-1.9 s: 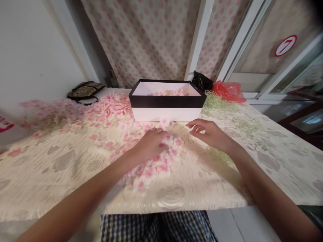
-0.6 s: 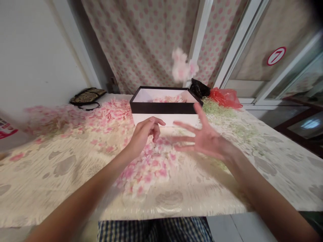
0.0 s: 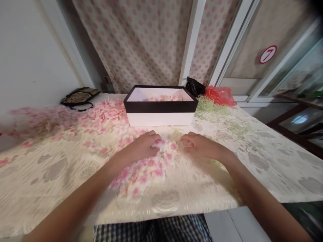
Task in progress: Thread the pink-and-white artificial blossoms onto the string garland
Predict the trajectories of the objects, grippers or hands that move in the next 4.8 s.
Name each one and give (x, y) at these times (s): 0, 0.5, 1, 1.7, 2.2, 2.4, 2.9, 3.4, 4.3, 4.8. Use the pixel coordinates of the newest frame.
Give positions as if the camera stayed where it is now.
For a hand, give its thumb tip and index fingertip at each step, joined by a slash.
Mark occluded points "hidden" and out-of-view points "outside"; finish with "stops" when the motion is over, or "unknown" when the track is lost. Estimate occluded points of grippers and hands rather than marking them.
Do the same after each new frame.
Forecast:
pink-and-white artificial blossom: hidden hidden hidden hidden hidden hidden (160, 139) (166, 142) (173, 147) (182, 138)
left hand: (158, 148)/(163, 143) (159, 136)/(161, 140) (157, 133)/(159, 131) (157, 134)/(158, 131) (158, 135)/(160, 132) (159, 135)/(160, 131) (164, 140)/(164, 133) (169, 142)/(167, 133) (175, 150)/(179, 140) (171, 143)/(171, 142)
right hand: (188, 148)/(183, 146) (187, 137)/(182, 140) (192, 134)/(183, 130) (201, 145)/(205, 146) (204, 143)/(199, 142) (204, 141)/(200, 144) (201, 134)/(196, 135) (181, 143)/(180, 144) (178, 150)/(179, 149) (183, 135)/(182, 136)

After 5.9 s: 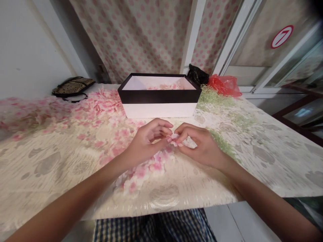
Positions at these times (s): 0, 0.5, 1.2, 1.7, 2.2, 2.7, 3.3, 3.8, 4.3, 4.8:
thin pale green garland stem: hidden hidden hidden (181, 130) (174, 131) hidden hidden (179, 131) (186, 147) (186, 155)
pink-and-white artificial blossom: (174, 140) (180, 133) (190, 122) (188, 122) (185, 124) (177, 141) (177, 148) (188, 128) (194, 144) (194, 159)
left hand: (173, 140)/(171, 129) (170, 137)/(172, 130) (161, 125)/(163, 128) (168, 138)/(178, 138) (169, 131)/(169, 135) (174, 142)/(174, 149) (175, 150)/(165, 159) (174, 142)/(181, 131) (185, 153)/(180, 155) (176, 146)/(183, 136)
right hand: (176, 144)/(179, 146) (183, 130)/(184, 133) (191, 120)/(192, 121) (184, 123)/(190, 122) (181, 125)/(184, 125) (178, 146)/(179, 140) (177, 154)/(180, 146) (185, 131)/(187, 129) (208, 138)/(205, 138) (207, 137)/(202, 136)

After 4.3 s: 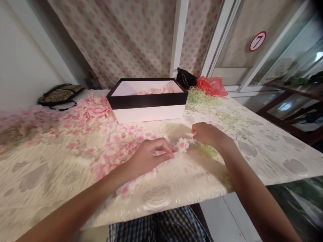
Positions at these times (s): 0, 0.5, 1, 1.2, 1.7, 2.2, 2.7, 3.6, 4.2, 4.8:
thin pale green garland stem: (176, 149) (176, 156) (176, 156) (176, 156) hidden hidden hidden hidden hidden hidden
pink-and-white artificial blossom: (183, 145) (182, 159) stops
pink-and-white artificial blossom: hidden hidden (165, 142) (161, 136) (157, 135) (160, 137) (162, 139) (169, 132) (168, 136) (161, 141)
left hand: (174, 155)/(170, 156) (166, 148)/(173, 138) (161, 147)/(169, 145) (159, 137)/(162, 137) (159, 137)/(158, 133) (162, 139)/(161, 137) (163, 140)/(163, 140) (160, 154)/(160, 154) (159, 142)/(161, 145) (159, 141)/(156, 138)
right hand: (197, 138)/(195, 138) (197, 137)/(193, 136) (194, 131)/(187, 131) (183, 128)/(177, 127) (174, 130)/(169, 132) (167, 140)/(166, 140) (168, 141)/(171, 142) (170, 134)/(167, 134) (167, 136)/(168, 134) (168, 143)/(165, 146)

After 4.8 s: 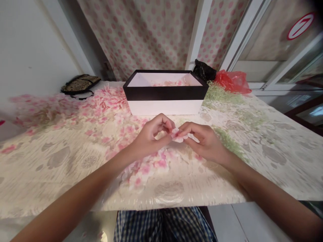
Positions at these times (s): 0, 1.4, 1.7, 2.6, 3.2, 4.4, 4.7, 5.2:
pink-and-white artificial blossom: (177, 135) (189, 123) (194, 120) (185, 131) (184, 136) (180, 141) (181, 145) (182, 150)
left hand: (175, 134)/(172, 132) (184, 148)/(191, 149) (183, 150)/(195, 152) (179, 137)/(179, 141) (179, 136)/(172, 133) (181, 142)/(174, 146) (180, 145)/(173, 149) (180, 150)/(171, 154)
right hand: (183, 138)/(181, 140) (187, 125)/(188, 126) (192, 120)/(195, 120) (184, 132)/(184, 131) (182, 135)/(180, 137) (178, 139)/(179, 142) (178, 145)/(183, 148) (178, 148)/(181, 148)

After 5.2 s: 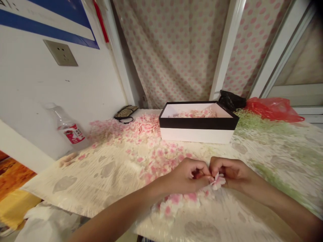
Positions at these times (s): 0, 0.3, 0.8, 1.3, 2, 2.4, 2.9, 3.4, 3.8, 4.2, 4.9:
thin pale green garland stem: hidden (210, 168) (205, 165) (216, 162) (213, 162) (214, 166) (219, 174) (219, 174) (219, 174) (219, 174) hidden
pink-and-white artificial blossom: hidden hidden hidden (212, 171) (219, 172) (219, 174) (218, 186) stops
pink-and-white artificial blossom: (218, 182) (220, 171) (223, 166) (225, 158) (220, 158) (230, 168) (233, 178) (233, 178) (233, 178) (233, 178) hidden
pink-and-white artificial blossom: hidden hidden hidden hidden hidden hidden hidden (203, 184) (201, 162) (201, 161) (206, 162)
left hand: (215, 180)/(206, 184) (210, 167)/(206, 172) (197, 154)/(194, 160) (202, 165)/(208, 164) (205, 163)/(211, 154) (209, 163)/(212, 163) (203, 164)/(212, 163) (203, 184)/(207, 187) (205, 163)/(205, 160) (206, 162)/(203, 152) (206, 158)/(204, 152)
right hand: (213, 179)/(216, 178) (216, 170)/(221, 172) (219, 163)/(223, 167) (220, 157)/(223, 161) (217, 160)/(216, 158) (247, 160)/(236, 157) (247, 177)/(247, 182) (251, 176)/(246, 176) (248, 159)/(237, 160) (228, 155)/(223, 156) (214, 168)/(217, 171)

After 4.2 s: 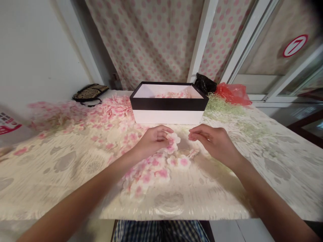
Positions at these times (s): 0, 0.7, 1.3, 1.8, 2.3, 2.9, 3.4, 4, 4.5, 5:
thin pale green garland stem: (185, 152) hidden hidden hidden hidden hidden (192, 149) (190, 150) hidden hidden
pink-and-white artificial blossom: (172, 143) (175, 143) (176, 146) (180, 144) (182, 144) (182, 146) (193, 137) (193, 137) (196, 158) (194, 163)
left hand: (175, 143)/(174, 135) (175, 140)/(174, 134) (174, 142)/(174, 139) (181, 145)/(177, 143) (178, 140)/(179, 142) (179, 146)/(182, 147) (179, 144)/(177, 152) (180, 156)/(185, 161) (186, 158)/(187, 159) (187, 167)/(188, 169)
right hand: (195, 135)/(190, 137) (181, 148)/(184, 150) (180, 149)/(183, 151) (179, 150)/(184, 148) (186, 150)/(186, 152) (186, 149)/(185, 152) (193, 139)/(191, 140) (191, 137)/(192, 137) (193, 163)/(195, 159) (190, 167)/(193, 169)

